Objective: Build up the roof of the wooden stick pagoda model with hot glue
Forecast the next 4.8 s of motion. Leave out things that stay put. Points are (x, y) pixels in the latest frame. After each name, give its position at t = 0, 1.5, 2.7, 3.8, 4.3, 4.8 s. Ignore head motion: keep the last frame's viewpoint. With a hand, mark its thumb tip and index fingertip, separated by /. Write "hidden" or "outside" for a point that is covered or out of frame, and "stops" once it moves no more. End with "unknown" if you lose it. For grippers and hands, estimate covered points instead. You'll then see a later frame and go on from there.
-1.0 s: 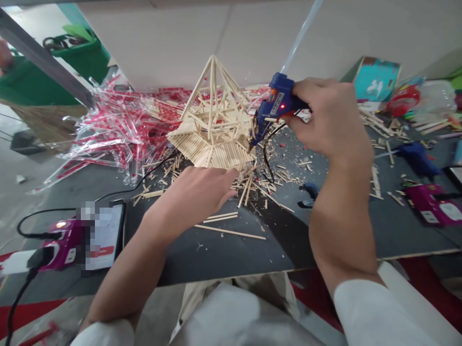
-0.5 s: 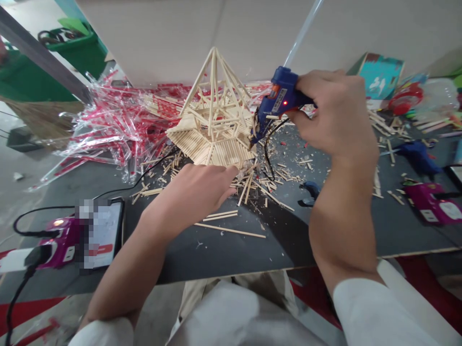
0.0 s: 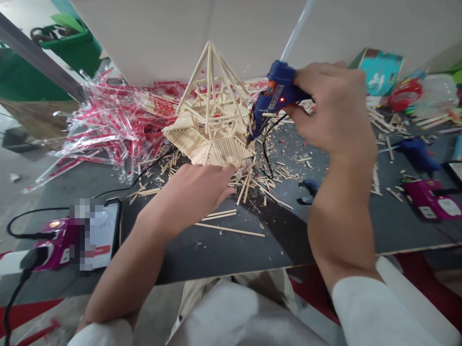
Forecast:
blue hot glue gun with orange trigger: (275, 93) (280, 96) (310, 158) hidden hidden hidden
left hand: (230, 187)/(229, 176) (228, 188)/(222, 182) (226, 190)/(222, 183) (222, 183)/(209, 182) stops
right hand: (286, 107)/(277, 95) (292, 109)/(282, 103) (292, 146)/(303, 144) (242, 148)/(249, 140) (242, 145)/(246, 139) (254, 130)/(248, 131)

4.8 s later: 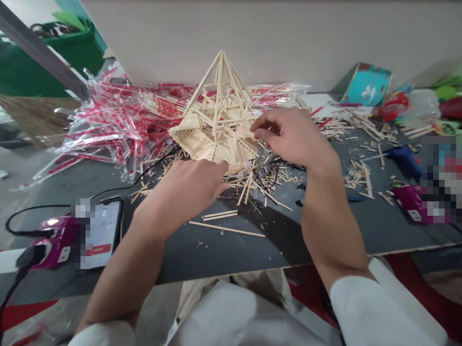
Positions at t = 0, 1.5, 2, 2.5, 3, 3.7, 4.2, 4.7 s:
wooden stick pagoda model: (218, 120) (220, 125) (218, 127) (219, 129) (222, 127) (217, 133) (219, 133) (216, 133)
left hand: (225, 183)/(214, 181) (207, 170)/(204, 154) (169, 152)/(169, 142) (177, 149)/(177, 144) (182, 135)/(173, 130) (184, 171)/(169, 167) (189, 175)/(176, 173) (193, 183)/(174, 183)
right hand: (259, 133)/(252, 135) (273, 121)/(270, 123) (264, 124)/(264, 127) (307, 81)/(291, 94) (274, 124)/(269, 129) (255, 125)/(255, 123) (257, 116)/(260, 112) (310, 102)/(316, 103)

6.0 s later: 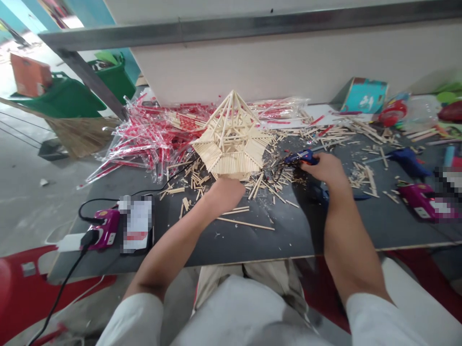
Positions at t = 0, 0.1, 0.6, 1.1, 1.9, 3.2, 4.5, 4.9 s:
blue hot glue gun with orange trigger: (304, 158) (311, 153) (331, 136) (335, 57) (274, 93) (270, 96) (276, 92) (276, 93)
short wooden stick: (237, 211) (237, 211) hidden hidden (202, 135) (207, 137) (230, 145) (230, 146)
right hand: (301, 166)/(310, 162) (305, 160)/(315, 157) (314, 146)/(331, 145) (314, 100)/(332, 83) (273, 109)/(278, 96) (275, 111)/(276, 93) (278, 116)/(279, 98) (278, 117)/(278, 97)

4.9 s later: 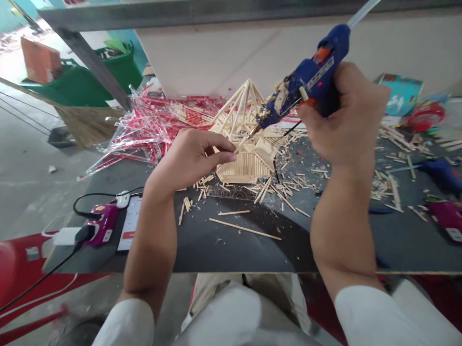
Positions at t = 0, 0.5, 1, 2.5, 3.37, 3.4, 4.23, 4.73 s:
blue hot glue gun with orange trigger: (312, 79) (340, 84) (333, 162) stops
short wooden stick: (240, 145) (242, 147) (247, 138) (245, 130) (247, 127) stops
left hand: (234, 157)/(233, 158) (235, 157)/(237, 157) (243, 152)/(244, 156) (236, 129)/(234, 135) (240, 128)/(240, 120) (240, 128)/(240, 119) (240, 130)/(249, 115) (239, 131)/(250, 116)
right hand: (301, 114)/(304, 89) (322, 114)/(337, 90) (322, 142)/(329, 140) (241, 145)/(241, 155) (247, 140)/(247, 150) stops

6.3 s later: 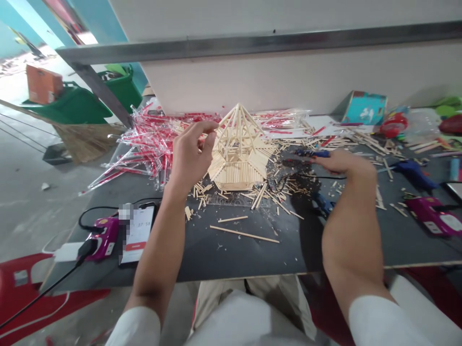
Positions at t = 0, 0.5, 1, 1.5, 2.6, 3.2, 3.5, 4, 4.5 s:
blue hot glue gun with orange trigger: (315, 155) (350, 90) (318, 62) (308, 77) (299, 80) (300, 78) (301, 78) (321, 78) (307, 157)
left hand: (211, 136)/(219, 128) (235, 141)/(228, 129) (245, 146)/(230, 130) (228, 141)/(227, 140) stops
right hand: (313, 161)/(330, 164) (332, 113)/(344, 109) (306, 101)/(316, 71) (299, 105)/(305, 78) (294, 106)/(300, 79) (296, 101)/(300, 74) (296, 101)/(305, 74) (306, 106)/(314, 92) (300, 138)/(304, 136)

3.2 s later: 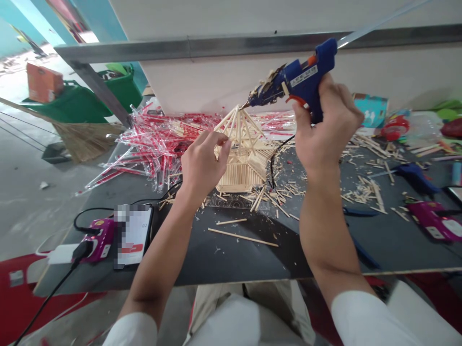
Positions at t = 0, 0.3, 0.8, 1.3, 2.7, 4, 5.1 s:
blue hot glue gun with orange trigger: (302, 79) (302, 78) (323, 81) (321, 167) stops
left hand: (227, 144)/(227, 144) (226, 144)/(227, 144) (225, 144)/(227, 145) (226, 144)/(227, 142) (227, 144)/(227, 144) (223, 149)/(223, 148) (222, 154)/(222, 154)
right hand: (296, 103)/(301, 75) (297, 103)/(306, 75) (307, 107)/(315, 93) (300, 140)/(305, 138) (268, 55)/(268, 71) (328, 101)/(312, 120) (345, 92)/(351, 99)

